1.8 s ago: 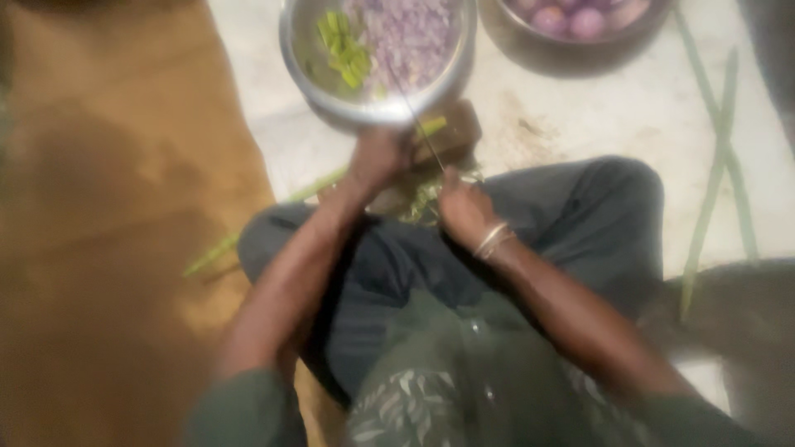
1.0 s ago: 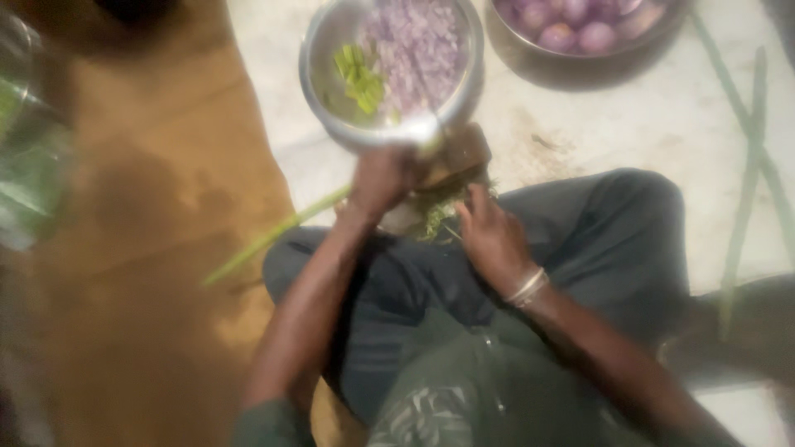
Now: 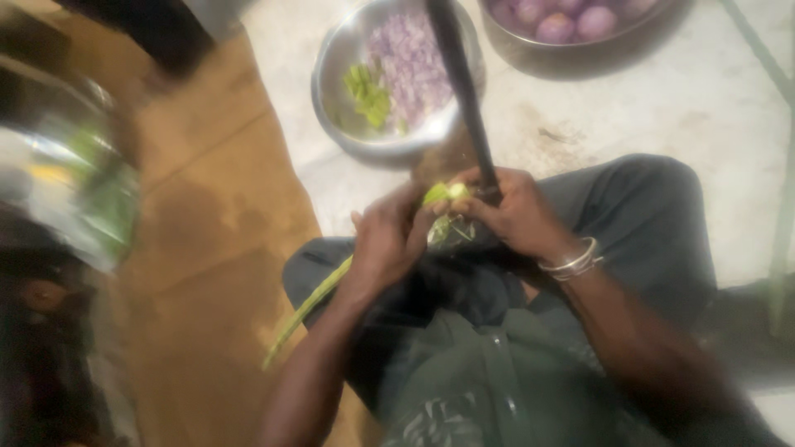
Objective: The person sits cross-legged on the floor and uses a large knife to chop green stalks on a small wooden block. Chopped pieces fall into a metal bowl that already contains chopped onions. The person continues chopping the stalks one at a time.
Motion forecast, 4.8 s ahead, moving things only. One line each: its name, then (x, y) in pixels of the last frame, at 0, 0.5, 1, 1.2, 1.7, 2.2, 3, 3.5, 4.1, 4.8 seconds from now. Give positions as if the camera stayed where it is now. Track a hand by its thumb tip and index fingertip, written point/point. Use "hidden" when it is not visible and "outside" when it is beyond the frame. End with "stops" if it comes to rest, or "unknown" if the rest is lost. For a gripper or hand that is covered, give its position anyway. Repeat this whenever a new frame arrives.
large knife: (470, 109) (419, 145) (450, 159) (450, 144) (515, 167) (580, 132) (423, 108) (438, 157) (438, 170) (427, 164)
long green drumstick stalk: (345, 268) (361, 181) (316, 188) (335, 279) (350, 255) (317, 227) (333, 234) (307, 214) (303, 222) (300, 224)
short green stalk piece: (457, 192) (426, 221) (459, 229) (466, 226) (483, 205) (540, 162) hidden hidden hidden hidden
left hand: (438, 201)/(431, 190) (377, 162)/(381, 152) (344, 177)/(339, 156) (441, 247)/(444, 203) (448, 245)/(461, 228) (425, 204)/(423, 196) (426, 187)/(421, 147) (411, 164)/(419, 148) (414, 164)/(410, 148) (415, 165)/(409, 159)
right hand: (459, 203)/(454, 188) (427, 241)/(437, 225) (461, 240)/(466, 222) (468, 237)/(467, 216) (496, 201)/(483, 201) (529, 172)/(537, 157) (411, 165)/(417, 161) (450, 217)/(464, 188) (460, 233)/(477, 229) (449, 227)/(466, 214)

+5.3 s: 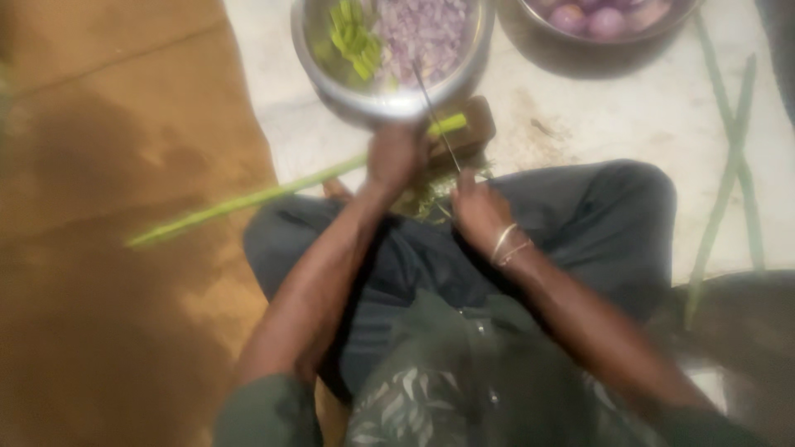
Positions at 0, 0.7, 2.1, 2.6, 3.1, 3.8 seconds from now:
large knife: (441, 130) (523, 103) (475, 135) (510, 106) (558, 133) (585, 87)
long green drumstick stalk: (298, 185) (319, 166) (352, 50) (391, 232) (374, 216) (352, 204)
short green stalk piece: hidden hidden (476, 211) (505, 192) (521, 170) (543, 102)
left hand: (433, 138)/(426, 129) (442, 127)/(438, 117) (371, 54)/(374, 51) (506, 188)/(503, 148) (476, 215)/(493, 190) (449, 192)/(443, 189)
right hand: (453, 192)/(468, 178) (501, 166)/(519, 158) (479, 223)/(481, 218) (505, 206)/(502, 190) (535, 168)/(514, 164) (537, 107)/(541, 103)

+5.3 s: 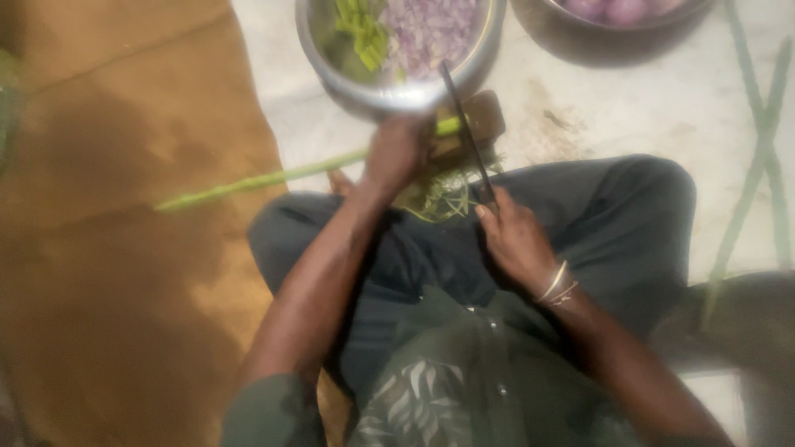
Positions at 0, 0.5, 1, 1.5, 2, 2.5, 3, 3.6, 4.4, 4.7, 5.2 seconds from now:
large knife: (470, 139) (459, 150) (466, 151) (460, 147) (449, 129) (440, 112) (547, 81) (534, 65) (551, 82) (555, 118) (611, 106)
long green drumstick stalk: (313, 168) (345, 183) (313, 170) (320, 172) (321, 176) (325, 176) (345, 165) (369, 182) (394, 178) (426, 167) (405, 167)
short green stalk piece: hidden hidden hidden hidden hidden hidden hidden (500, 123) (513, 165) (521, 169) (566, 131)
left hand: (427, 134)/(427, 131) (432, 140)/(429, 115) (435, 133)/(427, 122) (440, 131)/(433, 116) (437, 132)/(433, 122) (438, 132)/(433, 117) (465, 156)/(462, 131) (471, 119)/(466, 115) (504, 183)/(528, 146) (490, 183)/(522, 166) (497, 202)/(507, 195)
right hand: (480, 208)/(487, 200) (476, 220)/(492, 218) (479, 217)/(492, 213) (478, 214)/(491, 214) (465, 191)/(476, 183) (453, 168)/(464, 158) (497, 123)/(516, 123) (493, 142)/(488, 135) (512, 181)/(516, 152) (528, 175)/(511, 171) (587, 124)/(564, 126)

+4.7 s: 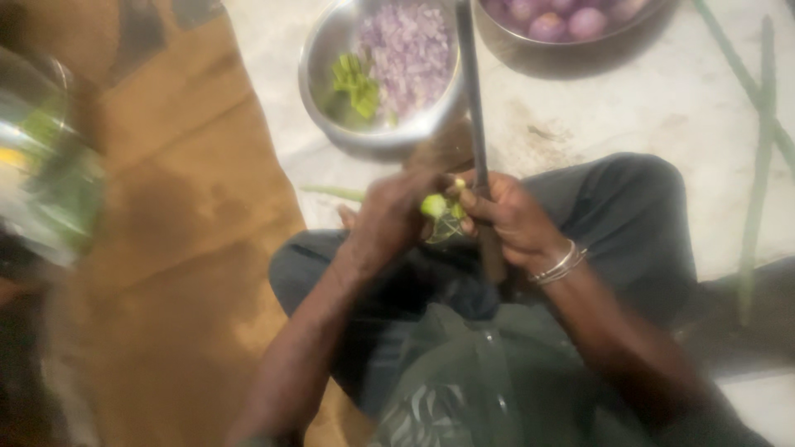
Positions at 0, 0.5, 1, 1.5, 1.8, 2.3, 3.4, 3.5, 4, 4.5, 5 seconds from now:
large knife: (478, 137) (537, 117) (526, 109) (520, 114) (571, 114) (455, 61) (443, 158) (436, 165) (431, 169) (424, 160) (425, 157)
long green drumstick stalk: (363, 197) (349, 200) (370, 214) (369, 209) (334, 220) (343, 231) (329, 197) (330, 195) (331, 202) (331, 201) (336, 207)
short green stalk piece: (457, 187) (500, 146) (483, 172) (476, 176) (512, 149) (414, 58) hidden hidden hidden hidden hidden
left hand: (429, 204)/(447, 185) (442, 220)/(448, 213) (442, 199)/(461, 165) (464, 195)/(460, 168) (437, 205)/(427, 184) (435, 205)/(425, 193) (408, 163)/(409, 146) (408, 159)/(410, 152) (412, 161)/(405, 155) (407, 158)/(405, 150) (410, 163)/(403, 162)
right hand: (461, 192)/(452, 190) (515, 137)/(501, 141) (482, 183)/(484, 163) (477, 185)/(478, 164) (523, 156)/(520, 132) (425, 69)/(429, 59) (458, 224)/(469, 192) (452, 229)/(464, 201) (450, 230)/(463, 208) (445, 218)/(460, 191) (454, 212)/(462, 189)

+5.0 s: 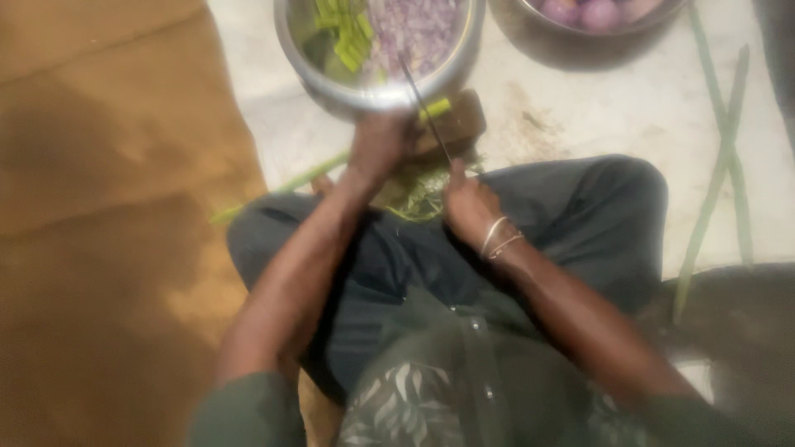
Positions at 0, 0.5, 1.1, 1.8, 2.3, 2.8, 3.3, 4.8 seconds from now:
large knife: (431, 124) (433, 118) (450, 108) (508, 58) (495, 52) (471, 14) (477, 5) (523, 97)
long green drumstick stalk: (329, 165) (326, 163) (339, 137) (341, 132) (349, 124) (344, 121) (346, 116) (384, 136)
short green stalk piece: hidden hidden hidden hidden (470, 108) (441, 80) (432, 95) (485, 135)
left hand: (419, 127)/(411, 125) (417, 125)/(414, 118) (430, 119)/(433, 91) (455, 134)/(461, 88) (446, 121)/(449, 87) (417, 91)/(413, 69) (410, 91)/(405, 69) (460, 153)/(483, 141)
right hand: (454, 186)/(463, 163) (451, 178)/(459, 156) (453, 178)/(471, 142) (473, 100)/(485, 79) (487, 107)/(467, 91) (431, 98)/(433, 85) (421, 112)/(430, 97) (493, 139)/(480, 135)

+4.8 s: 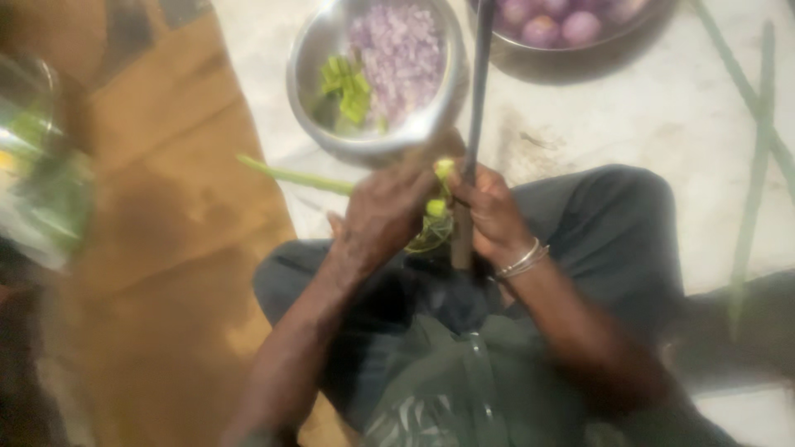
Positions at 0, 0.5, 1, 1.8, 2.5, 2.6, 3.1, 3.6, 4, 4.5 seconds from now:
large knife: (475, 130) (531, 118) (535, 93) (457, 112) (439, 166) (438, 168) (435, 169) (436, 169) (431, 164) (427, 160)
long green drumstick stalk: (338, 187) (354, 204) (362, 213) (337, 213) (346, 196) (347, 198) (346, 198) (346, 198) (341, 203) (355, 201)
short green stalk piece: (445, 170) (499, 132) (502, 127) hidden hidden hidden hidden hidden hidden hidden
left hand: (415, 192)/(433, 179) (426, 228)/(437, 222) (428, 198)/(423, 178) (416, 178)/(423, 143) (420, 157)/(416, 142) (423, 159)/(416, 142) (422, 159)/(418, 140) (423, 159)/(419, 141) (417, 163)/(412, 151) (415, 160)/(406, 153)
right hand: (450, 174)/(442, 170) (502, 133)/(491, 127) (492, 134)/(496, 128) (437, 163)/(438, 153) (459, 230)/(475, 218) (456, 230)/(473, 218) (455, 231)/(472, 217) (457, 231)/(475, 223) (460, 223)/(469, 202) (448, 210)/(458, 201)

